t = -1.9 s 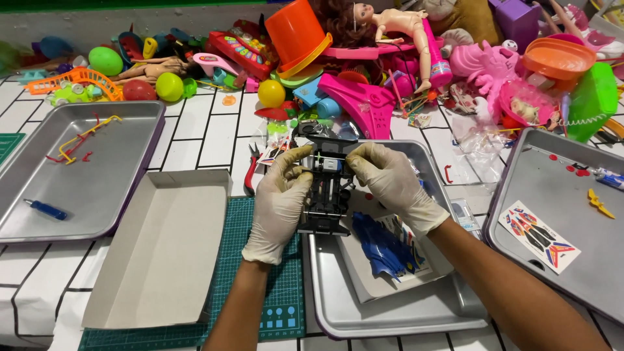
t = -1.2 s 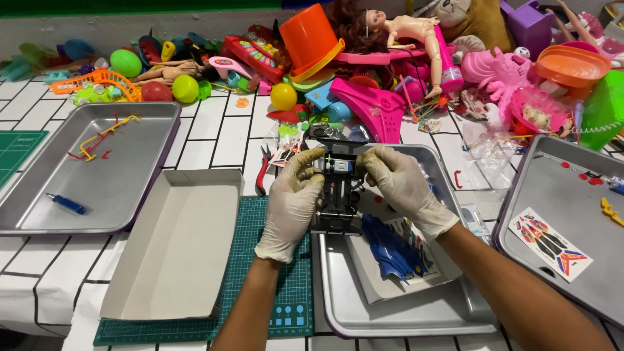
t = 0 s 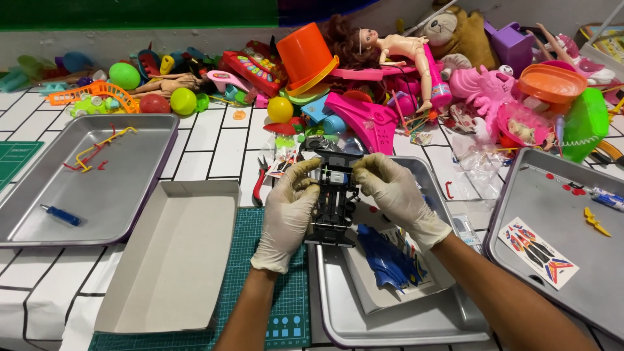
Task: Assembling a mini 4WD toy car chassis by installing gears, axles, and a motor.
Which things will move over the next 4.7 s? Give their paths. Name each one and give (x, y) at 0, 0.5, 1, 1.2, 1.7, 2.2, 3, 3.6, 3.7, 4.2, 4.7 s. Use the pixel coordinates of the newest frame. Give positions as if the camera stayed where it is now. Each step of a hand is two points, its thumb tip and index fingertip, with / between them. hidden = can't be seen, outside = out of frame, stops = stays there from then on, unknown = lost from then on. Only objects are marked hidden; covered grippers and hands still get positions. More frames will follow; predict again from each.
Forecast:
right hand: (354, 173)/(354, 169) (356, 168)/(352, 176) (360, 176)/(355, 179) (356, 177)/(355, 172) (361, 168)/(355, 174) (362, 168)/(355, 180) (355, 178)/(356, 175) (358, 172)/(353, 181) (356, 178)/(354, 182) (357, 180)/(354, 176) (356, 178)/(356, 174)

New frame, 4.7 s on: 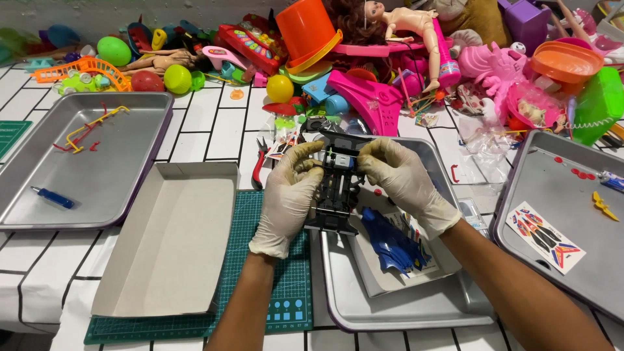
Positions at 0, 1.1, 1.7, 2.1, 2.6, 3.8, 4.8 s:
right hand: (359, 160)/(359, 156) (363, 160)/(360, 166) (361, 152)/(355, 164) (363, 158)/(358, 164) (355, 162)/(357, 158) (362, 156)/(357, 165) (361, 152)/(356, 168)

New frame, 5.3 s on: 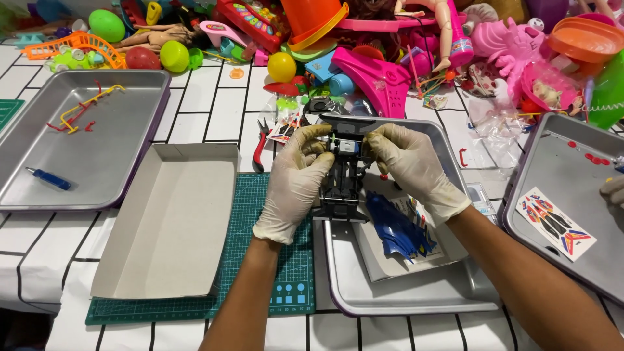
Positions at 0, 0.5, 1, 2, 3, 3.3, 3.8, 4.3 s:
right hand: (370, 138)/(363, 145) (370, 142)/(363, 145) (362, 149)/(363, 138) (371, 139)/(367, 151) (371, 144)/(367, 145) (371, 144)/(366, 146) (368, 148)/(367, 144) (376, 130)/(367, 140)

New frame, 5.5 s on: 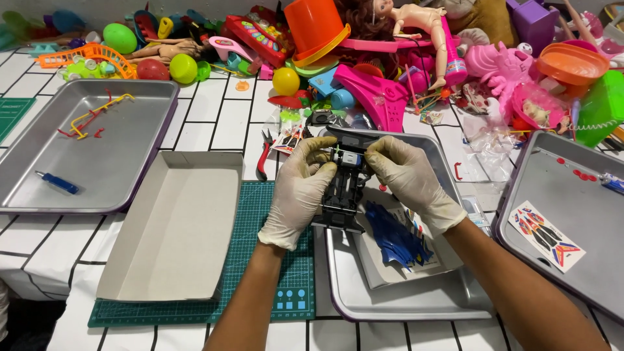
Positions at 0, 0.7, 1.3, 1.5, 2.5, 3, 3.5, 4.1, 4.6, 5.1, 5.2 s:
black toy car chassis: (344, 179) (345, 181) (314, 164) (316, 171) (327, 172) (332, 173) stops
small black wheel: hidden hidden hidden hidden (377, 147) (364, 148) stops
left hand: (341, 169)/(336, 139) (338, 167)/(336, 139) (303, 148)/(293, 131) (310, 147)/(298, 134) (313, 148)/(309, 132) (324, 154)/(318, 133) stops
right hand: (367, 156)/(365, 158) (371, 153)/(366, 159) (359, 201)/(349, 186) (373, 182)/(362, 176) (377, 160)/(367, 139) (360, 159)/(359, 135) (356, 157)/(356, 136) (356, 156)/(355, 137) (359, 151)/(358, 136) stops

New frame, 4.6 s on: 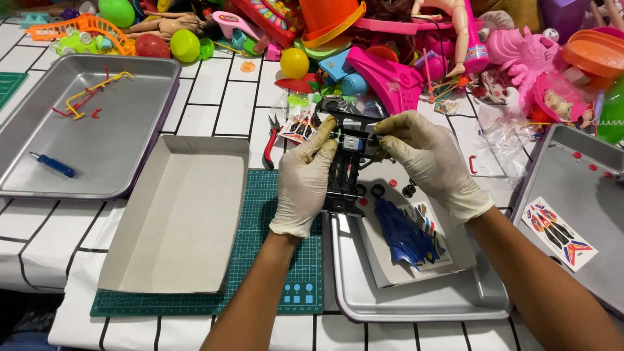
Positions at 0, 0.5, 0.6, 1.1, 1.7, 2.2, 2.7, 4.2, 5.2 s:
black toy car chassis: (346, 163) (349, 162) (348, 163) (346, 163) (352, 171) (356, 174) (357, 179) (359, 184) (359, 184)
small black wheel: (376, 139) (378, 140) (378, 140) (381, 138) (389, 148) (394, 152) (400, 160) (398, 170) (400, 172)
left hand: (338, 143)/(334, 120) (340, 142)/(335, 121) (341, 142)/(336, 121) (337, 140)/(334, 118) (343, 140)/(336, 131) (352, 144)/(342, 132) (355, 150)/(348, 135) (363, 151)/(350, 135) (357, 155)/(348, 135)
right hand: (376, 141)/(375, 125) (373, 141)/(372, 128) (375, 140)/(372, 128) (379, 139)/(380, 121) (387, 148)/(380, 135) (381, 158)/(368, 136) (392, 166)/(377, 138) (399, 186)/(377, 140) (390, 181)/(373, 131)

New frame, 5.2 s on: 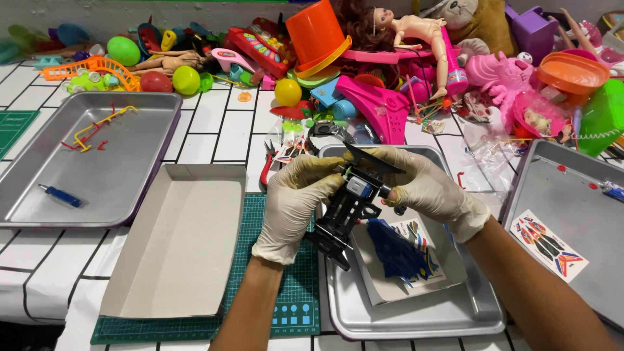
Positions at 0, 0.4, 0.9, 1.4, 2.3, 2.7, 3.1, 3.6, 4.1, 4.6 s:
black toy car chassis: (348, 205) (349, 204) (352, 202) (302, 170) (323, 186) (322, 174) (329, 173) (326, 173) stops
small black wheel: (385, 192) (386, 190) (386, 184) (323, 132) hidden hidden hidden hidden hidden hidden
left hand: (345, 178)/(336, 159) (348, 178)/(338, 162) (350, 174)/(341, 158) (292, 150)/(279, 139) (313, 163)/(316, 146) (336, 181)/(298, 132) (344, 184)/(309, 136) (344, 183)/(305, 140) (349, 180)/(298, 146) (337, 181)/(280, 135)
right hand: (376, 201)/(359, 154) (381, 200)/(367, 159) (383, 194)/(368, 153) (392, 200)/(380, 188) (352, 185)/(350, 162) (364, 194)/(362, 165) (364, 188)/(364, 156) (362, 185)/(369, 156) (361, 182)/(373, 163) (359, 182)/(373, 148)

